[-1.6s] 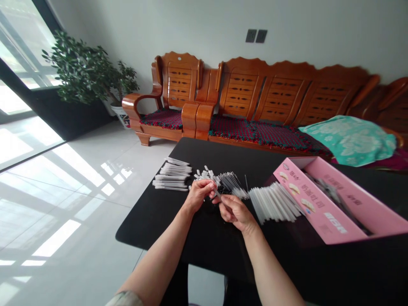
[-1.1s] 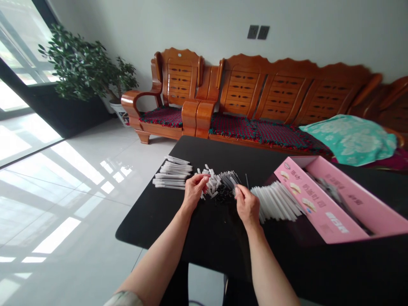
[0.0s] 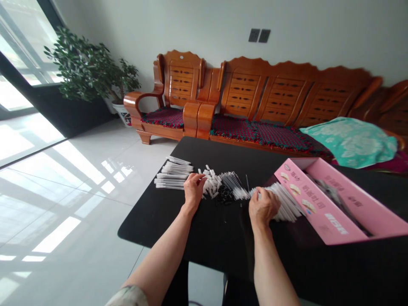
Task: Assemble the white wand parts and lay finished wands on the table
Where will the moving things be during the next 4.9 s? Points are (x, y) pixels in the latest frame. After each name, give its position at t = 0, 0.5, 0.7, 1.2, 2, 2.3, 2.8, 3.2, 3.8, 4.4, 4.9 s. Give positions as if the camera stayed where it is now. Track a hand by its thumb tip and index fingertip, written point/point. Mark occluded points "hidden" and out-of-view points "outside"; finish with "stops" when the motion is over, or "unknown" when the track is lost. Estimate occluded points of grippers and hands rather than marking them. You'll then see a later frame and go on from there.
white wand: hidden (170, 187) (170, 190) (204, 182) (209, 183) stops
left hand: (205, 178)/(206, 177) (181, 187)/(183, 188) (182, 193)/(184, 191) (216, 184)/(221, 183) (213, 178)/(214, 182) stops
right hand: (258, 191)/(256, 189) (256, 191)/(253, 189) (256, 191)/(253, 190) (236, 191)/(231, 190) (227, 193)/(223, 191) stops

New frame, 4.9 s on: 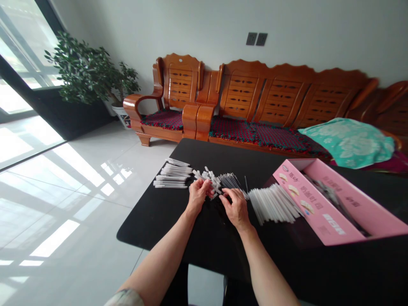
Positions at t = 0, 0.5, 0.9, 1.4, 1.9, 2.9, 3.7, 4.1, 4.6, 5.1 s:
white wand: (207, 184) (207, 184) (199, 180) (202, 181) (196, 179) (212, 191) (213, 192) (216, 194) (252, 186) (286, 195)
left hand: (211, 180)/(211, 185) (212, 180)/(211, 185) (204, 176)/(205, 182) (208, 178)/(209, 183) (200, 175)/(201, 177) (208, 180)/(211, 182) (210, 181)/(212, 184) (209, 181)/(210, 184) (209, 183)/(208, 181) (207, 184)/(207, 182)
right hand: (222, 195)/(222, 194) (223, 195)/(222, 197) (227, 194)/(226, 196) (225, 193)/(221, 192) (244, 193)/(241, 195) (220, 196)/(217, 201) (216, 197)/(213, 199) (219, 197)/(214, 202) (255, 190)/(253, 187) (280, 198)/(279, 195)

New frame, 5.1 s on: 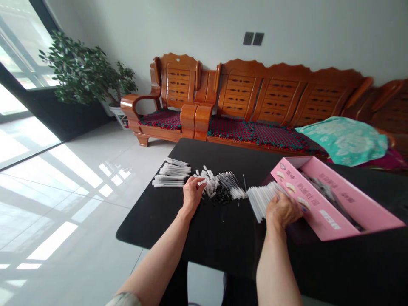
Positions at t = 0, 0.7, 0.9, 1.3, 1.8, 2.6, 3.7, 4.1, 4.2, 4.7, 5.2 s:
white wand: hidden (169, 188) (169, 189) (176, 183) (208, 186) (204, 181) (205, 182) (205, 182) (205, 182) (204, 181) (200, 179)
left hand: (205, 183)/(206, 181) (177, 186)/(179, 184) (180, 189)/(181, 187) (188, 182)/(189, 182) (218, 187)/(221, 184) (208, 176)/(210, 182) (207, 176)/(209, 182) (207, 177)/(209, 182) (207, 176)/(209, 182) (207, 176)/(208, 182) (204, 175)/(205, 180)
right hand: (277, 196)/(276, 192) (242, 190)/(239, 187) (242, 190)/(239, 188) (238, 190)/(235, 187) (227, 192)/(223, 192) (222, 194)/(218, 194) (221, 193)/(220, 195) (222, 192)/(220, 194) (221, 193)/(221, 193) (220, 193)/(220, 191) (224, 193)/(223, 193)

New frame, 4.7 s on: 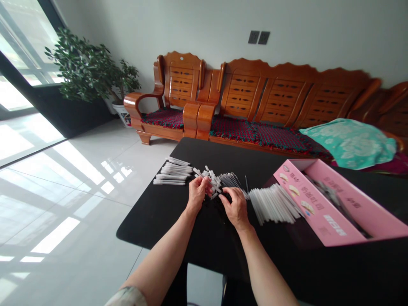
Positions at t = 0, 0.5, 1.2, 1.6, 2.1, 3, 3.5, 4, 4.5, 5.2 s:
white wand: (206, 181) (202, 179) (200, 178) (192, 179) (209, 183) (221, 195) (216, 193) (231, 192) (283, 194) hidden
left hand: (209, 177)/(211, 183) (206, 175)/(207, 181) (204, 174)/(206, 180) (193, 172)/(197, 176) (212, 180)/(213, 180) (218, 186)/(220, 188) (215, 184)/(217, 187) (200, 174)/(202, 173) (208, 182)/(209, 182) (200, 179)/(202, 177)
right hand: (222, 194)/(222, 192) (226, 194)/(225, 195) (226, 194)/(222, 192) (234, 192)/(230, 194) (244, 190)/(240, 190) (224, 195)/(219, 204) (221, 194)/(216, 202) (229, 192)/(224, 191) (277, 196)/(276, 193) (250, 190)/(248, 188)

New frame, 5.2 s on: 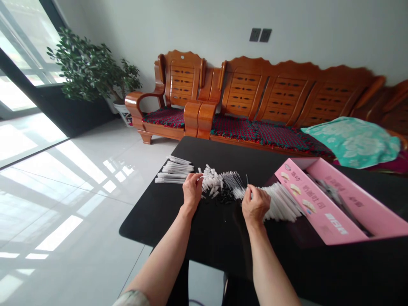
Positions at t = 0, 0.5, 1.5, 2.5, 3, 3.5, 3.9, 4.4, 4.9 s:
white wand: hidden (172, 182) (216, 188) (207, 181) (207, 181) (208, 182) (207, 181) (207, 181) (202, 179)
left hand: (201, 177)/(203, 176) (179, 182)/(181, 180) (222, 188)/(227, 187) (211, 177)/(212, 182) (211, 177)/(212, 183) (211, 177)/(211, 182) (211, 177)/(211, 182) (211, 176)/(211, 182) (206, 174)/(207, 180)
right hand: (251, 189)/(249, 187) (251, 190)/(248, 188) (228, 192)/(225, 193) stops

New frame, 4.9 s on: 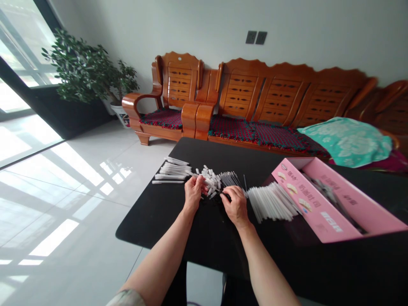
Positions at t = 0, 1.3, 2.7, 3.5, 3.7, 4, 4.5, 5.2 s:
white wand: (200, 179) (201, 180) (213, 191) (214, 192) (223, 188) (264, 188) (283, 194) hidden
left hand: (203, 175)/(205, 180) (207, 178)/(210, 181) (212, 181)/(215, 185) (203, 177)/(206, 179) (202, 176)/(205, 178) (214, 190)/(213, 188) (213, 191)/(214, 188) (193, 180)/(196, 178)
right hand: (223, 193)/(222, 194) (235, 189)/(233, 187) (218, 193)/(212, 198) (218, 194)/(214, 201) (223, 191)/(219, 190) (265, 189)/(264, 186) (277, 196)/(276, 193) (250, 188)/(248, 187)

